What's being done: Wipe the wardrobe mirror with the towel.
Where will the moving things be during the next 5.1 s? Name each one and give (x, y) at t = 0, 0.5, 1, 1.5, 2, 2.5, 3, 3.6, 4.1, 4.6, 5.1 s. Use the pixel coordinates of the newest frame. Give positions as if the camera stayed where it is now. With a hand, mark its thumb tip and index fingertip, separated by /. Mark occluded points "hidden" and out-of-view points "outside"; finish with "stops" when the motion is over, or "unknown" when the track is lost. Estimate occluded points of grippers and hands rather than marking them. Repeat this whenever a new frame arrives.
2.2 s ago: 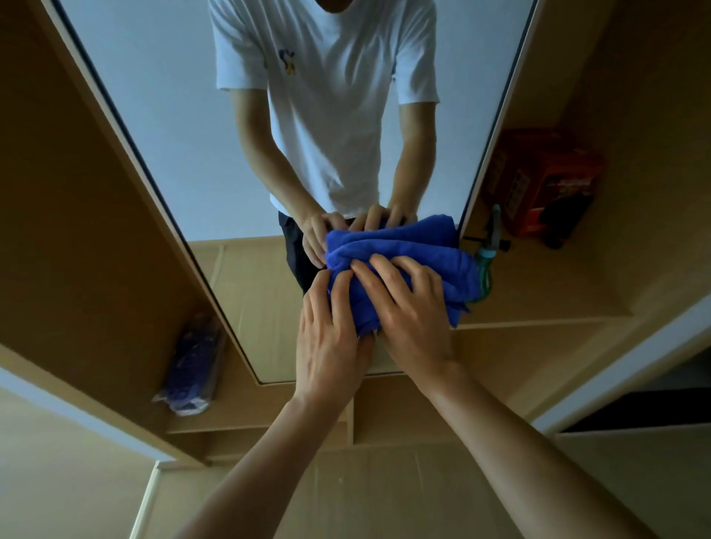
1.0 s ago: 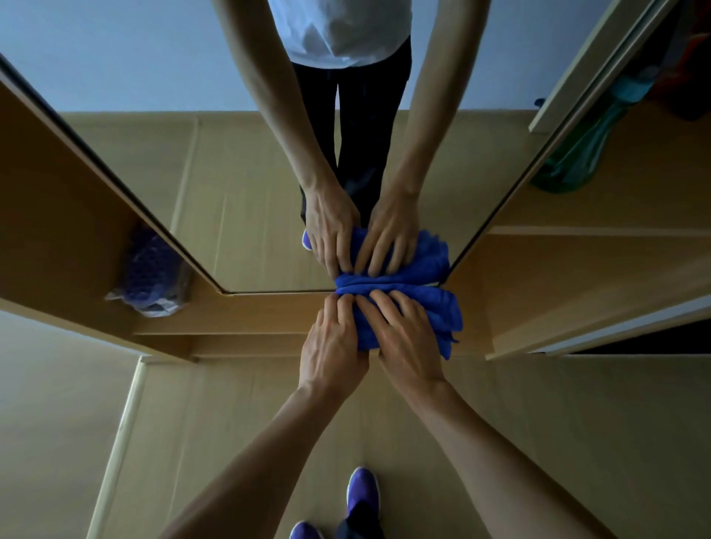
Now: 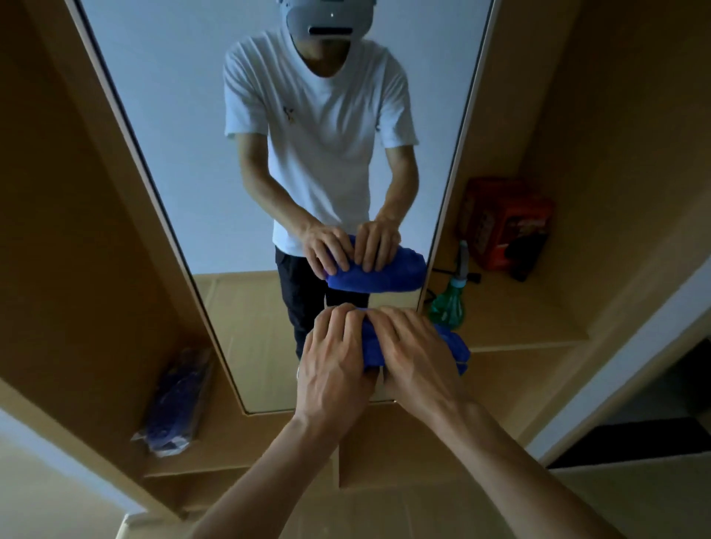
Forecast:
blue towel: (400, 340) (440, 170) outside outside outside outside outside (463, 80) (437, 200) (417, 280) (408, 343)
left hand: (375, 362)/(367, 321) (386, 207)/(384, 150) outside unknown
right hand: (378, 359)/(369, 320) (427, 194)/(406, 127) outside unknown

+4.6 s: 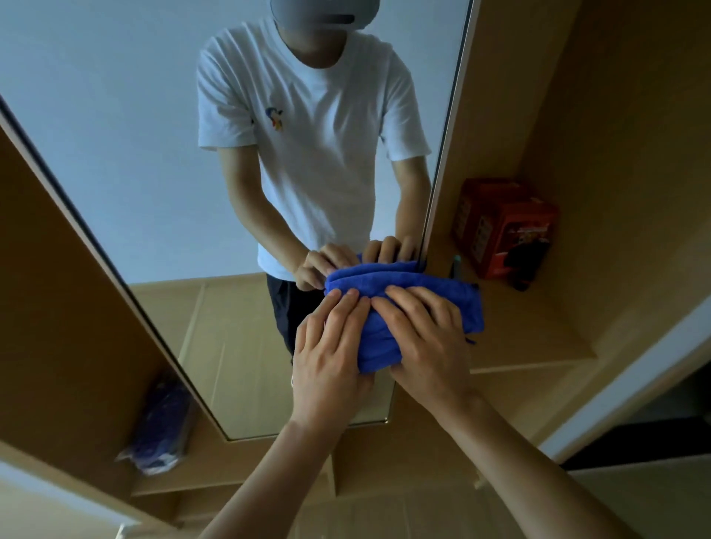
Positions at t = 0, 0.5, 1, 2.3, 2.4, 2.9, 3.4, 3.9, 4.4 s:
blue towel: (400, 317) (394, 379) (389, 407) (382, 456) (380, 449) (335, 377) (267, 232) outside hidden
left hand: (365, 340)/(359, 298) (366, 399)/(356, 364) (358, 432)/(353, 393) (357, 482)/(354, 437) (354, 476)/(347, 426) (310, 406)/(282, 338) (226, 282)/(147, 153) unknown
right hand: (387, 326)/(382, 295) (383, 384)/(374, 359) (376, 408)/(372, 390) (379, 471)/(364, 442) (375, 460)/(364, 432) (324, 396)/(323, 352) (275, 264)/(257, 186) outside unknown

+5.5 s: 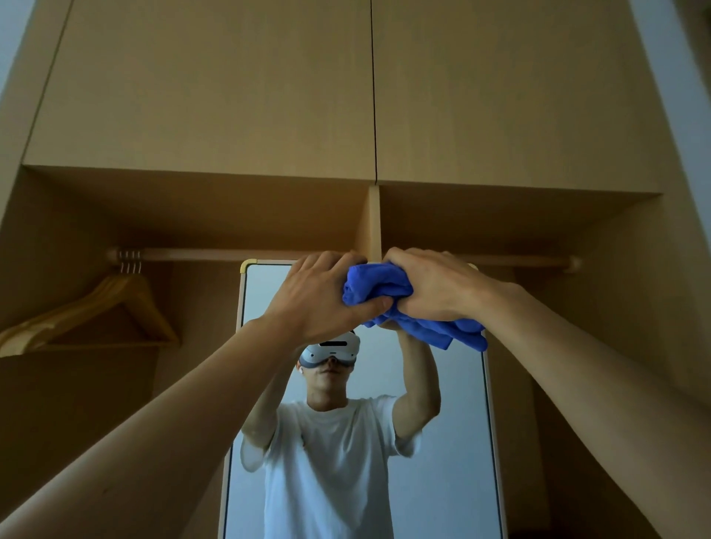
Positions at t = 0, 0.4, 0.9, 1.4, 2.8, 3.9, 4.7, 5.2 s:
blue towel: (409, 299) (421, 293) (434, 252) (475, 242) (474, 248) (393, 247) (275, 246) (341, 247)
left hand: (388, 299)/(370, 266) (393, 293)/(376, 261) (371, 281)/(351, 245) (350, 279)/(339, 245) (316, 279)/(310, 242) (280, 279)/(269, 242) (250, 290)/(238, 246) (239, 302)/(244, 260)
right hand: (388, 306)/(387, 281) (396, 300)/(394, 274) (424, 247)/(420, 238) (448, 230)/(459, 225) (449, 237)/(466, 240) (369, 237)/(373, 233) (249, 237)/(254, 226) (313, 240)/(322, 234)

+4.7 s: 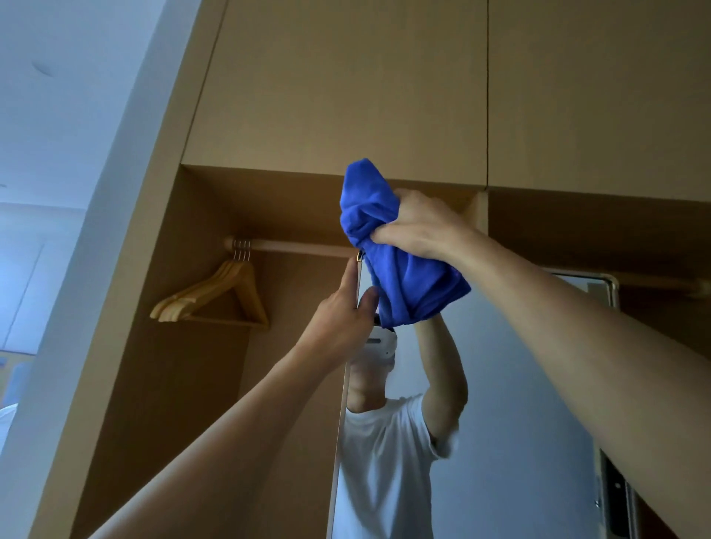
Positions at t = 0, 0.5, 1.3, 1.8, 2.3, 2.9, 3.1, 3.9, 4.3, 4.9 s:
blue towel: (398, 247) (462, 251) (361, 289) (344, 361) (350, 327) (342, 374) (350, 346) (343, 431) (346, 451) outside
left hand: (374, 286)/(362, 245) (366, 296)/(369, 258) (343, 352)/(358, 351) (349, 419)/(351, 427) (345, 469)/(345, 462) outside/(341, 518) outside/(337, 536) outside outside outside
right hand: (377, 237)/(378, 227) (436, 243)/(442, 238) (341, 283)/(324, 271) (323, 358)/(309, 335) (334, 323)/(317, 299) (326, 368)/(311, 341) (333, 342)/(318, 315) (344, 428)/(313, 399) (343, 449)/(315, 415) outside

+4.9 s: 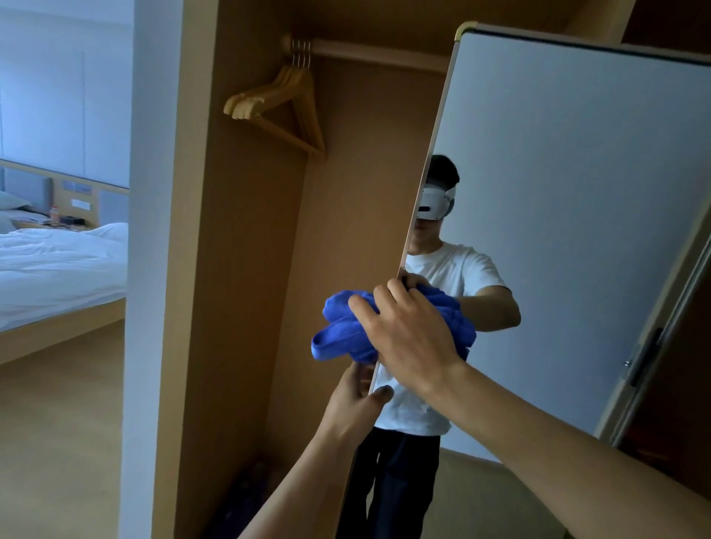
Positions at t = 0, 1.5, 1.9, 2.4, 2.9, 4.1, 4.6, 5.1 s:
blue towel: (387, 328) (375, 360) (352, 459) (353, 430) (341, 504) outside outside outside
left hand: (393, 387)/(389, 359) (367, 488)/(359, 450) (353, 512)/(353, 487) outside/(341, 501) outside/(340, 538) outside outside outside
right hand: (386, 340)/(368, 305) (374, 371)/(361, 346) (343, 466)/(332, 436) (353, 435)/(341, 413) (334, 510)/(323, 478) outside/(310, 526) outside outside

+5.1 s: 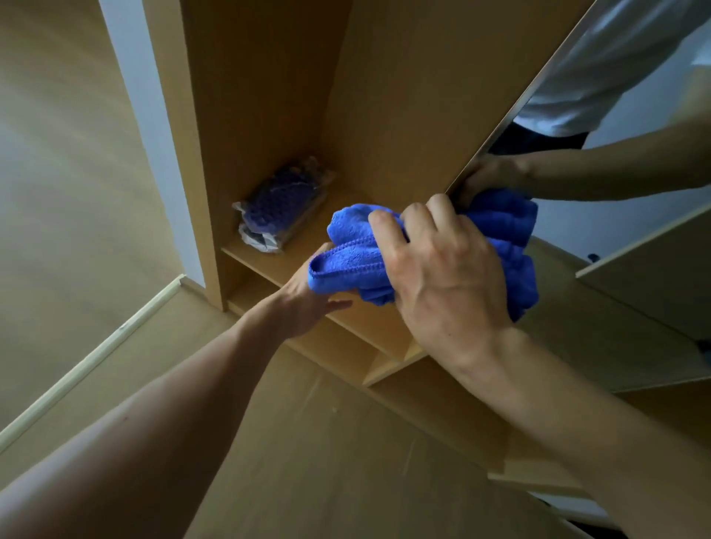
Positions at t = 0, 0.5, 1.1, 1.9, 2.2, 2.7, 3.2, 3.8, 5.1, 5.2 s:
blue towel: (417, 261) (399, 285) (394, 304) (378, 361) (362, 384) (375, 335) (436, 366) (390, 338) (503, 399) (529, 415)
left hand: (359, 282)/(365, 261) (358, 225)/(373, 272) (394, 229)/(393, 263) (396, 255)/(394, 275) (386, 264)/(393, 267) (383, 286)/(397, 266) (393, 277)/(390, 263) (399, 284)/(395, 264) (429, 290)/(368, 261) (429, 289)/(370, 262)
right hand: (413, 259)/(392, 220) (390, 286)/(380, 261) (365, 302)/(358, 292) (376, 364)/(376, 329) (360, 353)/(360, 352) (390, 309)/(369, 295) (459, 350)/(462, 334) (404, 315)/(386, 294) (527, 380)/(506, 360) (552, 395)/(534, 378)

